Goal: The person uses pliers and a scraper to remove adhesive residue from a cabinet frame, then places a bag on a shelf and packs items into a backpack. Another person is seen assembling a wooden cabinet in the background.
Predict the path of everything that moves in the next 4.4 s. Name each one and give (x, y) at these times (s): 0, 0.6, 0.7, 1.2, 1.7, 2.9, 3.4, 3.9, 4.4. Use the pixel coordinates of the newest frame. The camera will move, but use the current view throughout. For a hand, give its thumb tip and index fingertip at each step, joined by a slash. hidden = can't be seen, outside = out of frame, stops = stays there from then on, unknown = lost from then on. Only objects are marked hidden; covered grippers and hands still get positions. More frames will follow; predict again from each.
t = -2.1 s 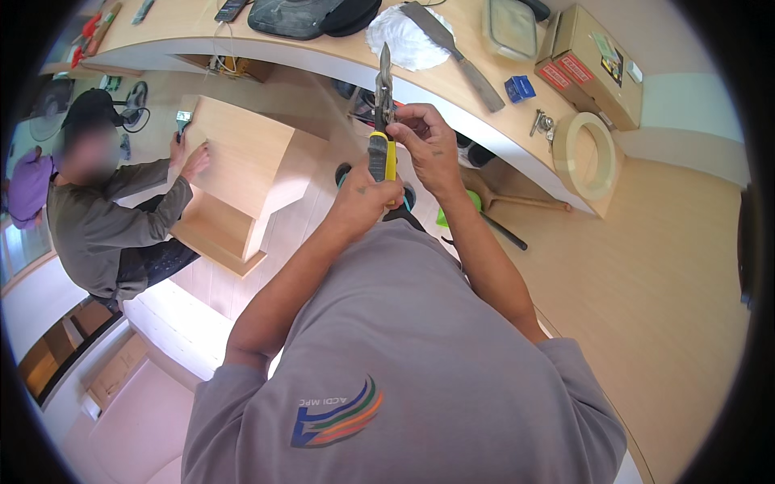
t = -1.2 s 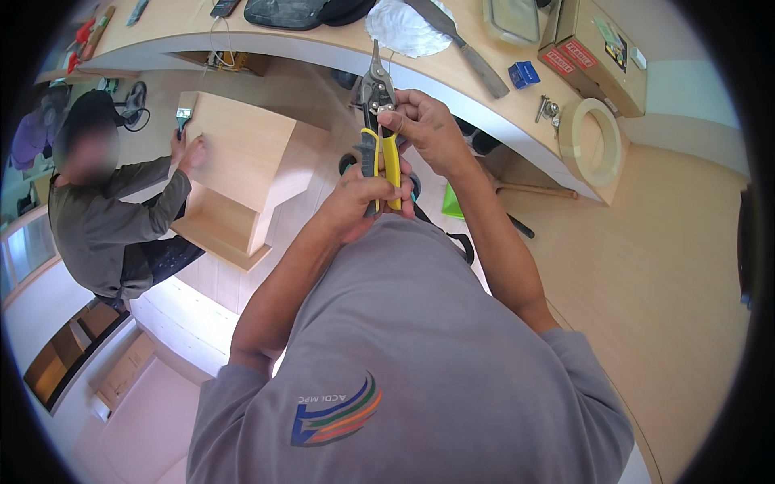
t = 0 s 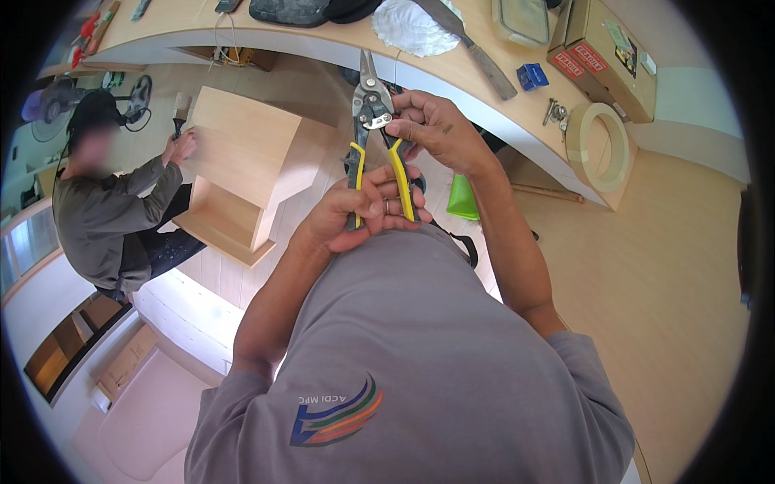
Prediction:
yellow-handled tin snips: (374, 129) (374, 134) (376, 133) (393, 124) (404, 113) (387, 116) (379, 126) (372, 131) (368, 139)
left hand: (378, 206)/(413, 173) (389, 193)/(391, 184) (392, 193)/(394, 183) (402, 190)/(402, 183) (410, 190)/(404, 178) (402, 193)/(406, 179) (393, 199)/(413, 173) (384, 198)/(410, 172) (396, 201)/(400, 189)
right hand: (387, 126)/(387, 114) (378, 135)/(393, 80) (380, 136)/(395, 82) (395, 130)/(413, 67) (405, 119)/(426, 69) (383, 107)/(400, 72) (380, 111)/(401, 78) (386, 105)/(379, 98) (387, 111)/(376, 95)

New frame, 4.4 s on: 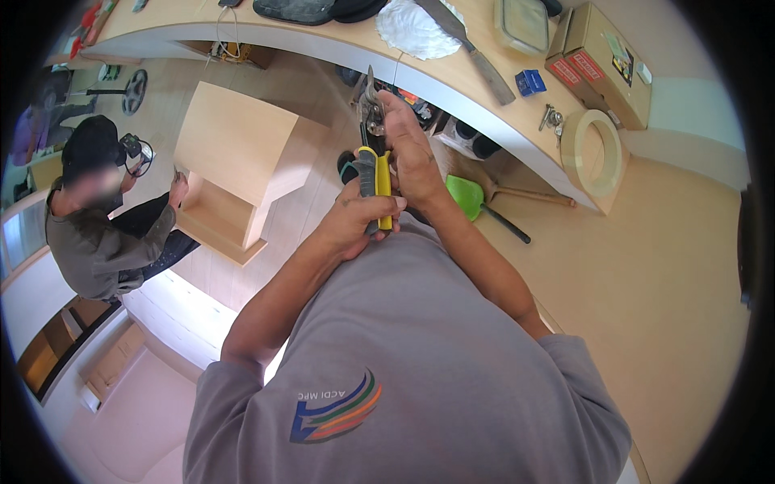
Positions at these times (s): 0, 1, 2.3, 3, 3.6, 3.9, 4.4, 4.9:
yellow-handled tin snips: (373, 143) (358, 141) (349, 120) (399, 118) (441, 153) (499, 187) (519, 220) (494, 192)
long flat metal scraper: (469, 46) (469, 46) (469, 46) (469, 46) (469, 46) (469, 46) (456, 44) (406, 94)
left hand: (400, 205)/(403, 193) (363, 226)/(406, 178) (313, 188)/(351, 171) (379, 196)/(418, 166) (392, 210)/(402, 188) (458, 136)/(454, 134) (469, 48)/(445, 45) (403, 123)/(393, 103)
right hand: (394, 116)/(381, 99) (366, 140)/(374, 98) (361, 116)/(355, 113) (406, 116)/(398, 116) (461, 140)/(437, 155) (514, 175)/(495, 182) (524, 215)/(511, 218) (486, 192)/(490, 187)

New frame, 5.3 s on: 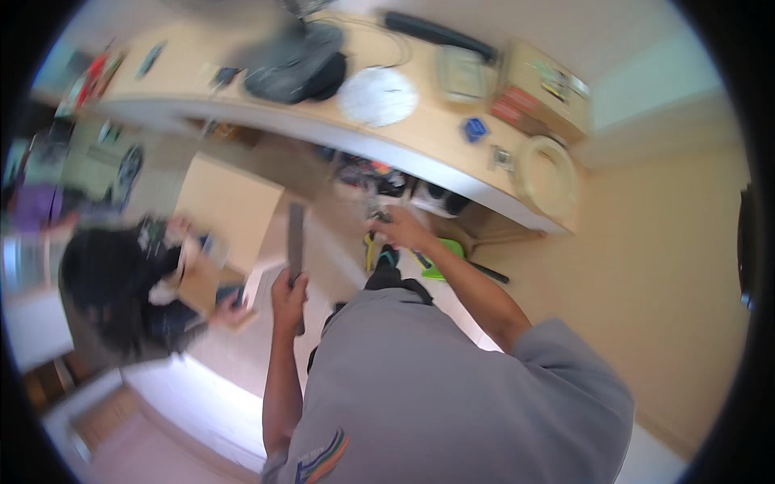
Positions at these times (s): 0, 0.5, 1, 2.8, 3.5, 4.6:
yellow-handled tin snips: (375, 225) (332, 265) (341, 283) (98, 342) (87, 280) (52, 230)
long flat metal scraper: (295, 269) (262, 347) (300, 426) hidden (109, 354) (50, 264)
left hand: (306, 275)/(308, 272) (277, 344)/(270, 346) (312, 421)/(317, 426) (161, 396)/(164, 398) (114, 352)/(118, 356) (55, 264)/(55, 266)
right hand: (373, 221)/(383, 219) (324, 272)/(340, 264) (341, 294)/(344, 278) (99, 348)/(100, 339) (87, 284)/(88, 277) (52, 234)/(54, 230)

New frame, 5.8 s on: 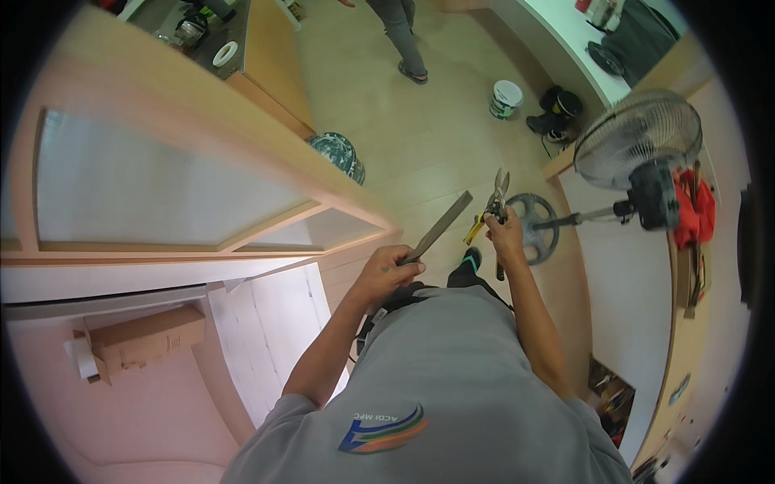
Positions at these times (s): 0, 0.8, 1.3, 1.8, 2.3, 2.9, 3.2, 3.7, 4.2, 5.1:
yellow-handled tin snips: (494, 215) (460, 98) (472, 52) outside outside outside outside outside outside outside
long flat metal scraper: (414, 255) (425, 65) (358, 21) (282, 3) (248, 6) (230, 13) (231, 16) (232, 16) stops
left hand: (422, 267)/(416, 270) (431, 77)/(445, 85) (367, 36)/(376, 42) (291, 17)/(296, 23) (261, 17)/(258, 21) (235, 19)/(231, 26) (233, 25)/(229, 32) (235, 26)/(229, 32) (226, 29)/(223, 34) outside
right hand: (485, 213)/(489, 212) (463, 112)/(468, 113) (475, 62)/(478, 63) (412, 6)/(413, 6) outside outside outside (237, 11)/(234, 12) outside outside

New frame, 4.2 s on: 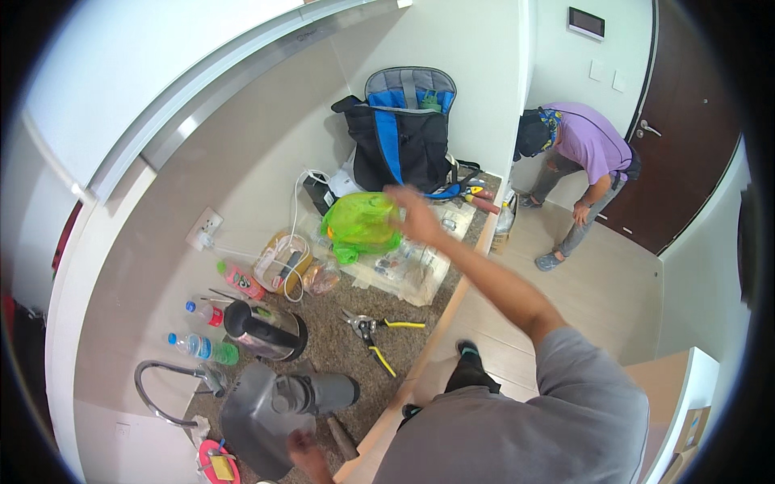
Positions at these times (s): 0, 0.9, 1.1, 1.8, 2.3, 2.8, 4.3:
black and blue backpack: (401, 137) (402, 142) (409, 146) (411, 157) (410, 159) (410, 157) (388, 153)
left hand: (306, 437)/(298, 435) (382, 147)/(351, 145) (383, 148)/(354, 141) (382, 155)/(355, 146) (389, 153)/(362, 147) (387, 147)/(359, 142) (339, 239)/(352, 239)
right hand: (386, 220)/(385, 196) (443, 174)/(436, 172) (395, 134)/(388, 133) (391, 166)/(388, 169) (385, 181)/(379, 182) (385, 180)/(380, 182) (448, 152)/(416, 145)

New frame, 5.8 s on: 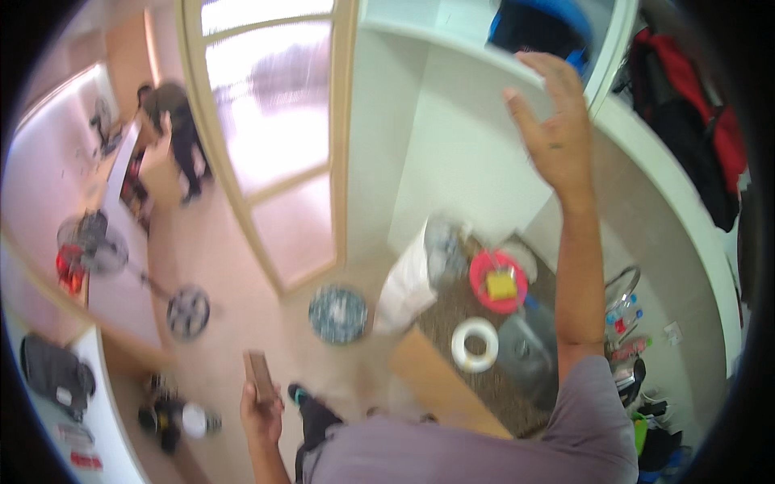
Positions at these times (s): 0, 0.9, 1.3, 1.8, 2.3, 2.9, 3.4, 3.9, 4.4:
brown sanding block: (259, 379) (253, 187) (278, 193) (282, 201) (279, 199) (287, 209) (291, 207) (321, 126) outside
left hand: (247, 384)/(259, 375) (249, 198)/(258, 191) (272, 201)/(281, 197) (278, 205)/(285, 204) (278, 203)/(283, 205) (285, 215)/(290, 217) (288, 212)/(295, 214) (316, 130)/(322, 122) outside
right hand: (511, 89)/(522, 57) (466, 54)/(474, 46) (458, 50)/(467, 41) (396, 34)/(382, 27) (384, 35)/(371, 22) (485, 90)/(490, 57) (512, 108)/(532, 76) (483, 64)/(482, 44) (479, 75)/(482, 58)

